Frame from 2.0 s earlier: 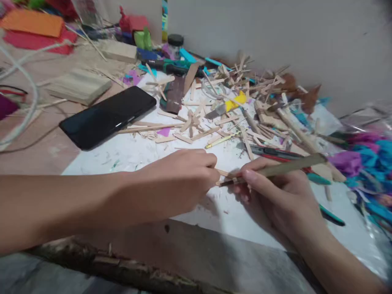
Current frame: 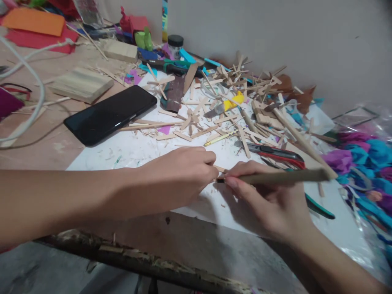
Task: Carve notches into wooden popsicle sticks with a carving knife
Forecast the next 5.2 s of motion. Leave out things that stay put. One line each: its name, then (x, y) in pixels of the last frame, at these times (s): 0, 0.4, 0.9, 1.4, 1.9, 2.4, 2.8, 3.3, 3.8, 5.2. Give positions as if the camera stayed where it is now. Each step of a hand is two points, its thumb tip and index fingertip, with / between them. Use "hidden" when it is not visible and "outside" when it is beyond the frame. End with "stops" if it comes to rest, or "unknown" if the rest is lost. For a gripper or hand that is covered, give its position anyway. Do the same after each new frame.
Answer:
carving knife with olive-green handle: (273, 178) (275, 193) (268, 174) (279, 172) (274, 178) (271, 179) (272, 180) (270, 187) (268, 183) (271, 190)
notched wooden popsicle stick: hidden hidden (217, 180) (222, 190) (218, 186) (218, 186) stops
left hand: (206, 176)/(198, 186) (203, 177)/(199, 187) (208, 176)/(200, 186) (208, 182)/(206, 192) (205, 177)/(202, 189) (205, 176)/(204, 187) stops
right hand: (224, 180)/(225, 191) (225, 180)/(225, 189) (229, 172)/(231, 184) (232, 172)/(237, 178) (235, 178)/(232, 186) (232, 179)/(232, 187) (232, 179)/(229, 187) (233, 186)/(233, 195) (234, 185)/(237, 192) (233, 183)/(239, 200)

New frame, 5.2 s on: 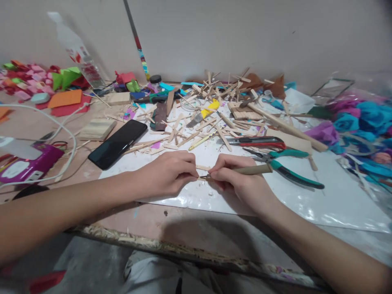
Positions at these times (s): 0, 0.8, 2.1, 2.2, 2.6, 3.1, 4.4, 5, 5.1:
carving knife with olive-green handle: (239, 171) (245, 172) (247, 174) (247, 175) (246, 175) (248, 175) (248, 168) (255, 169) (255, 169)
notched wooden popsicle stick: (203, 179) (204, 179) (203, 178) (203, 178) (203, 179) (203, 179) (211, 185) stops
right hand: (210, 173)/(219, 186) (216, 174)/(219, 185) (213, 174)/(217, 186) (212, 175)/(217, 186) (214, 176)/(218, 188) (216, 175)/(221, 187) (209, 159)/(227, 186) (214, 163)/(220, 168) (215, 164)/(218, 160)

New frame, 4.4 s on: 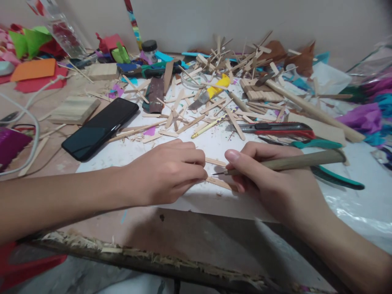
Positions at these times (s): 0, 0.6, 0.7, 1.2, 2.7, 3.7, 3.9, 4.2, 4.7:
carving knife with olive-green handle: (279, 164) (290, 166) (291, 166) (271, 158) (264, 165) (261, 163) (270, 176) (270, 178) (266, 162)
right hand: (219, 150)/(243, 186) (226, 155)/(234, 163) (227, 156)/(231, 151) (216, 170)/(225, 183) (215, 175)/(217, 189) (213, 177)/(216, 189) (214, 175)/(218, 186) (215, 176)/(217, 188) (220, 171)/(221, 181)

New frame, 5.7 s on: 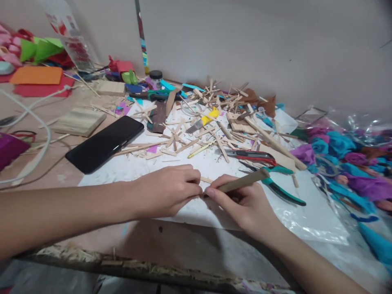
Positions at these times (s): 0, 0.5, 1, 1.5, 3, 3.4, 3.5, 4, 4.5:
carving knife with olive-green handle: (238, 184) (233, 186) (224, 178) (226, 183) (225, 180) (226, 183) (226, 182) (222, 167) (240, 161)
small hammer with wooden handle: (269, 138) (269, 138) (269, 138) (267, 140) outside outside (381, 178) (246, 155) (234, 166)
left hand: (197, 194)/(196, 201) (228, 192)/(231, 193) (235, 197)/(215, 200) (236, 202)/(213, 201) (236, 197)/(215, 195) (237, 199)/(211, 199) (239, 200)/(212, 199) (239, 180)/(210, 187) (236, 175)/(239, 153)
right hand: (207, 190)/(208, 199) (205, 194)/(203, 202) (239, 163)/(229, 157) (220, 136)/(225, 130) outside (390, 231)/outside (378, 228)/(371, 206) (254, 166)/(255, 160) (222, 172)/(219, 179)

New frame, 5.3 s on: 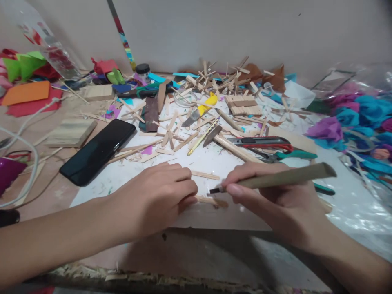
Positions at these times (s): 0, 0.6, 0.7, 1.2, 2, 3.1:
carving knife with olive-green handle: (273, 180) (256, 197) (256, 197) (251, 196) (252, 192) (247, 182)
left hand: (189, 193)/(187, 201) (190, 195)/(187, 207) (191, 198)/(188, 206) (190, 198)/(186, 207) (186, 191)/(183, 207) (256, 205)/(250, 190)
right hand: (222, 181)/(223, 194) (217, 199)/(214, 210) (217, 199)/(214, 212) (214, 196)/(213, 208) (218, 194)/(209, 204) (212, 194)/(203, 204)

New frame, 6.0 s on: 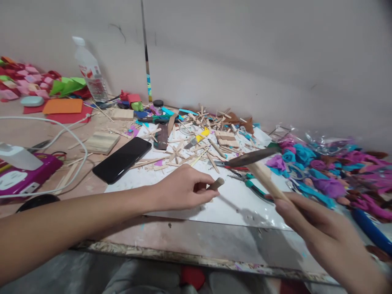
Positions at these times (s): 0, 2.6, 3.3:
carving knife with olive-green handle: (215, 186) (224, 190) (222, 188)
small hammer with wooden handle: (268, 182) (221, 179) (221, 179)
left hand: (218, 195)/(198, 198) (186, 203)/(185, 210) (187, 197)/(185, 206)
right hand: (266, 199)/(266, 205) (206, 195)/(205, 195) (204, 193)/(204, 198)

